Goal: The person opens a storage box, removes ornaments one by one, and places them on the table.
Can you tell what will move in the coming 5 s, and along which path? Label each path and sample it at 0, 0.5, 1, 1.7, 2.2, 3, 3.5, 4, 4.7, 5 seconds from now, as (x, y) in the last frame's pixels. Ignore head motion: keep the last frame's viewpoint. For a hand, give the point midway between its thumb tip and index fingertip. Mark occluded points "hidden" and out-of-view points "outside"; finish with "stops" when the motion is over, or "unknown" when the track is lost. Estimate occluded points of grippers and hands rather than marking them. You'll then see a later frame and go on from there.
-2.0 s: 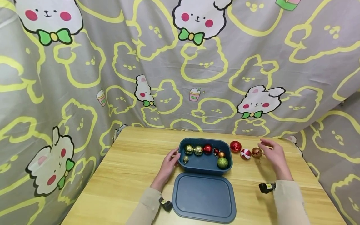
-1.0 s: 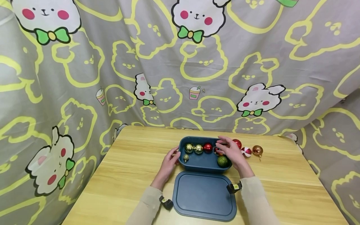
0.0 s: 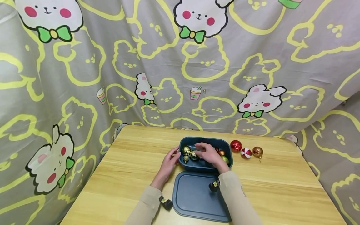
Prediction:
shiny gold ball ornament: (195, 155) (192, 157) (194, 154) (202, 147) (213, 145) (231, 145) (244, 147) (259, 150) (271, 151) (272, 152)
right hand: (195, 150) (191, 157) (193, 153) (202, 147) (214, 144) (233, 143) (246, 145) (263, 147) (276, 150) (276, 151)

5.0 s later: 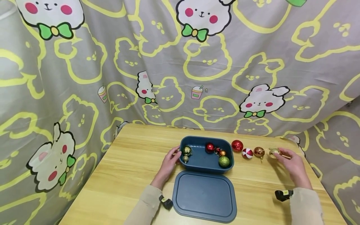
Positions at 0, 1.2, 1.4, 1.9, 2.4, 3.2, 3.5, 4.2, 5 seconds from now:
right hand: (278, 152) (275, 156) (275, 156) (275, 155) (276, 155) (284, 147) (271, 141) (223, 140) (190, 146)

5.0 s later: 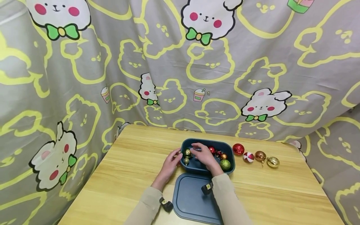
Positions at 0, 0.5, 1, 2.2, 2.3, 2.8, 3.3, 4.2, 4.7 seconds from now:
shiny gold ball ornament: (188, 153) (188, 152) (189, 153) (192, 148) (193, 147) (199, 147) (208, 146) (237, 149) (258, 153)
right hand: (191, 148) (187, 152) (187, 153) (192, 147) (193, 147) (199, 147) (208, 147) (239, 148) (260, 152)

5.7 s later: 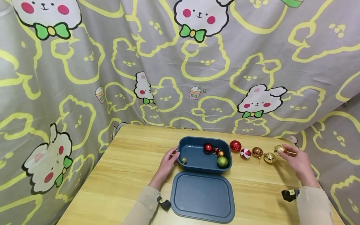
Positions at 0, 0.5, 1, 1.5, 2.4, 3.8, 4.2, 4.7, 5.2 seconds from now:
shiny gold ball ornament: (279, 150) (284, 151) (285, 155) (285, 157) (285, 158) hidden (285, 158) stops
right hand: (283, 149) (289, 151) (290, 154) (291, 156) (290, 156) (277, 141) (248, 142) (226, 147) (219, 155)

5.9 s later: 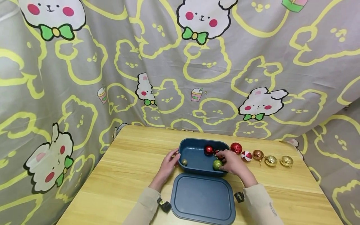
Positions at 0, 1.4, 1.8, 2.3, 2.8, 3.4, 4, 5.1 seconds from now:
green glitter ball ornament: (218, 164) (204, 162) (206, 160) (214, 157) (225, 157) (241, 158) (244, 163) (239, 166)
right hand: (219, 164) (203, 163) (206, 160) (214, 157) (226, 157) (243, 157) (245, 163) (240, 165)

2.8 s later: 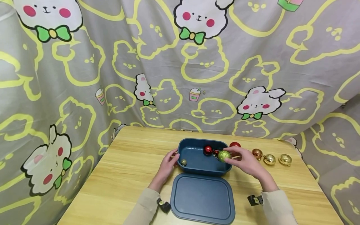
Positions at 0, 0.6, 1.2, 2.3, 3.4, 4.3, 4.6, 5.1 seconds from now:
green glitter ball ornament: (224, 156) (240, 157) (243, 162) (238, 165) stops
right hand: (225, 156) (242, 156) (244, 162) (239, 164) (242, 160) (222, 149) (215, 146) (209, 147)

